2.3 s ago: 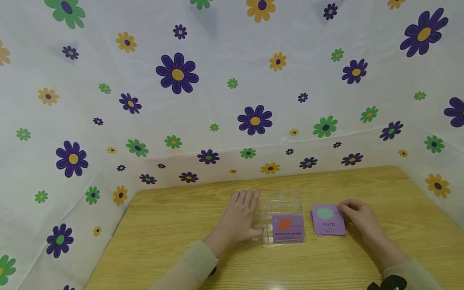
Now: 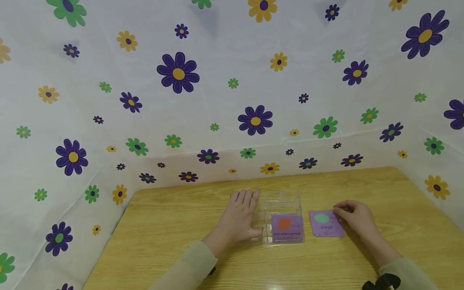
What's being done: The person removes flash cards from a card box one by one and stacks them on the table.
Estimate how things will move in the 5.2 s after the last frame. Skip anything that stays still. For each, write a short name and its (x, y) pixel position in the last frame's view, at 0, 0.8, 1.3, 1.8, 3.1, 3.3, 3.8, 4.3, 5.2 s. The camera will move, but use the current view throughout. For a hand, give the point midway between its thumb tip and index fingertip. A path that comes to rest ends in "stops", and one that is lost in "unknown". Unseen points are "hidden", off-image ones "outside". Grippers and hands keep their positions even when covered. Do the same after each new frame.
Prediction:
purple oval flash card: (326, 223) (319, 230) stops
right hand: (322, 205) (318, 203) (308, 201) (304, 200) (290, 207) (290, 207) (288, 210) stops

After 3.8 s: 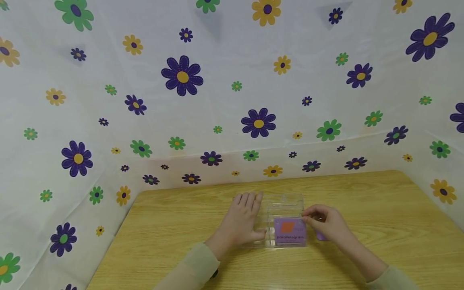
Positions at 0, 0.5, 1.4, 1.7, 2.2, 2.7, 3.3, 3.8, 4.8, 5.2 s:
purple parallelogram flash card: (290, 232) (290, 232) (290, 231) (291, 231) (291, 231) (291, 229) (292, 227) (293, 224) (300, 222) (304, 221)
right hand: (291, 213) (290, 215) (290, 216) (290, 215) (291, 214) (290, 212) (291, 209) (292, 207) (298, 204) (302, 203)

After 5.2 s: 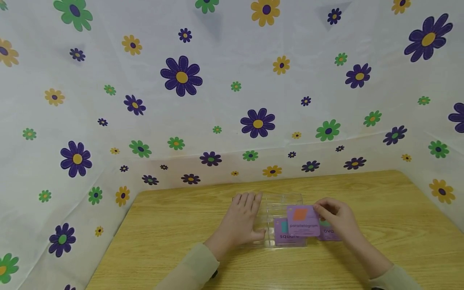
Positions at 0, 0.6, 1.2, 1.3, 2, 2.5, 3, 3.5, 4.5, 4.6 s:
purple parallelogram flash card: (304, 221) (309, 219) (317, 218) (318, 219) (325, 220) (328, 222) stops
right hand: (301, 203) (307, 201) (314, 202) (315, 202) (320, 203) (323, 205) (325, 206) stops

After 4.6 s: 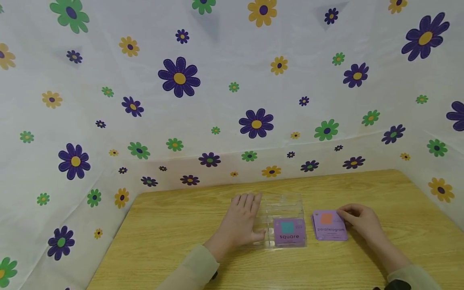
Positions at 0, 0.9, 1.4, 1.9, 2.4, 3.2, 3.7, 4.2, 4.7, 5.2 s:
purple parallelogram flash card: (330, 225) (329, 227) (327, 227) (327, 228) (321, 233) stops
right hand: (325, 208) (324, 209) (324, 208) (323, 208) (322, 206) (318, 206) (314, 205) (308, 207) (304, 209) (301, 210)

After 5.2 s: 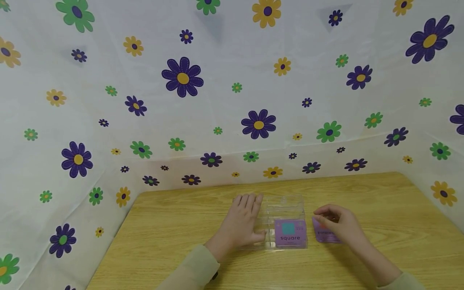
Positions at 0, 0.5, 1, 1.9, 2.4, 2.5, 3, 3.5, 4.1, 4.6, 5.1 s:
right hand: (303, 211) (300, 214) (298, 216) (294, 220) (293, 220) (293, 220) (293, 220) (293, 220) (293, 219) (293, 218) (293, 214)

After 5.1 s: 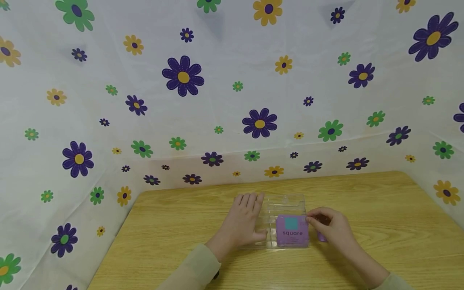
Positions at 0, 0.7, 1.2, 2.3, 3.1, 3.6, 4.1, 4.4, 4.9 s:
purple square flash card: (293, 230) (294, 229) (293, 228) (296, 222) (304, 220) (307, 219) (311, 220) (315, 220) (321, 220)
right hand: (294, 213) (295, 211) (294, 211) (298, 205) (303, 204) (306, 203) (310, 203) (314, 203) (319, 203)

